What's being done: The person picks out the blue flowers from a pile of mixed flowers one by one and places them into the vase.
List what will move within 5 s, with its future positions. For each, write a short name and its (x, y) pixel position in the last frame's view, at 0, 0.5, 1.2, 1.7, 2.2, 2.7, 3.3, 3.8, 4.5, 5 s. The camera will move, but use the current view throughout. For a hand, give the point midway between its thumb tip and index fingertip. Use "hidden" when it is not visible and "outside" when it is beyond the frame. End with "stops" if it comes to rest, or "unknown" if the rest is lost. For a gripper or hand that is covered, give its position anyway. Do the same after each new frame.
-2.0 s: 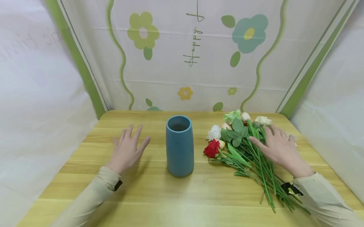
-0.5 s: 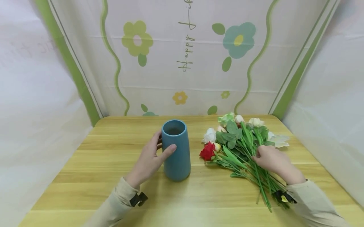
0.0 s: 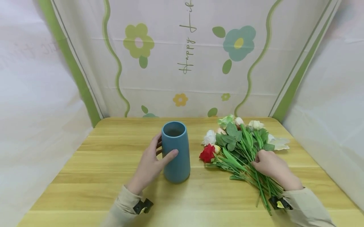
pale pink tulip: (250, 151) (253, 151) (256, 143) (247, 143) (232, 148) (214, 156) (204, 165) (195, 176) (195, 180) (195, 180)
left hand: (171, 141) (172, 144) (173, 148) stops
right hand: (258, 166) (262, 166) (257, 155) (248, 154) (233, 159) (215, 169) (205, 176) (196, 186) (221, 172) (257, 164)

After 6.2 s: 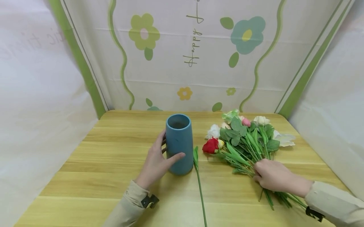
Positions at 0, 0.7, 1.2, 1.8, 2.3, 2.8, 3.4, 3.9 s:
red rose: (231, 161) (234, 155) (229, 150) (216, 146) (201, 157) (198, 161) stops
right hand: (260, 180) (256, 175) (239, 167) (217, 159) (203, 169) (198, 179) (199, 183) (200, 179)

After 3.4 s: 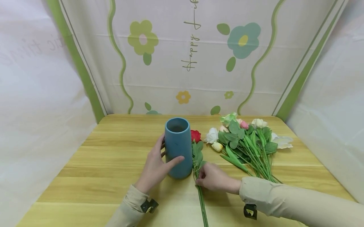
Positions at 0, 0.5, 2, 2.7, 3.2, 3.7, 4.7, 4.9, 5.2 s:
right hand: (199, 186) (199, 182) (276, 156) (273, 160) (271, 160) stops

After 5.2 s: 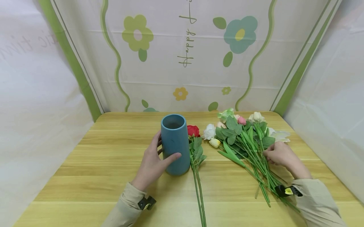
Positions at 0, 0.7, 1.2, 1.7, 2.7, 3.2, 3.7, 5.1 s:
cream white tulip: (263, 146) (265, 139) (270, 129) (271, 121) (263, 121) (250, 129) (219, 142) (194, 164)
right hand: (268, 158) (268, 148) (273, 137) (273, 132) (266, 133) (250, 141) (220, 155) (196, 174)

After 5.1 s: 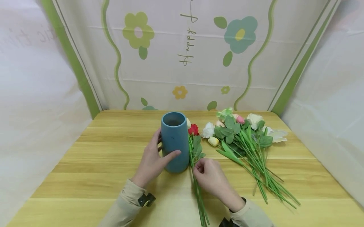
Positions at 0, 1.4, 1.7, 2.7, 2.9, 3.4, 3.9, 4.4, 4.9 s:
cream white tulip: (193, 161) (194, 169) stops
right hand: (195, 172) (198, 172) (200, 169) (212, 158) (213, 157) (223, 154) (256, 147) (255, 150) (255, 155)

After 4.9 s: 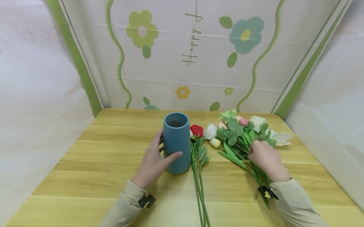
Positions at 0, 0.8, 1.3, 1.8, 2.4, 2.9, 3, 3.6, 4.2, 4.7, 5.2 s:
light green rose: (243, 142) (246, 140) (246, 134) (252, 125) (250, 122) (248, 121) (247, 121) (238, 127) (223, 135) (211, 143) (197, 153)
right hand: (257, 158) (262, 158) (258, 151) (257, 141) (253, 139) (249, 140) (248, 140) (235, 144) (221, 150) (211, 157) (199, 167)

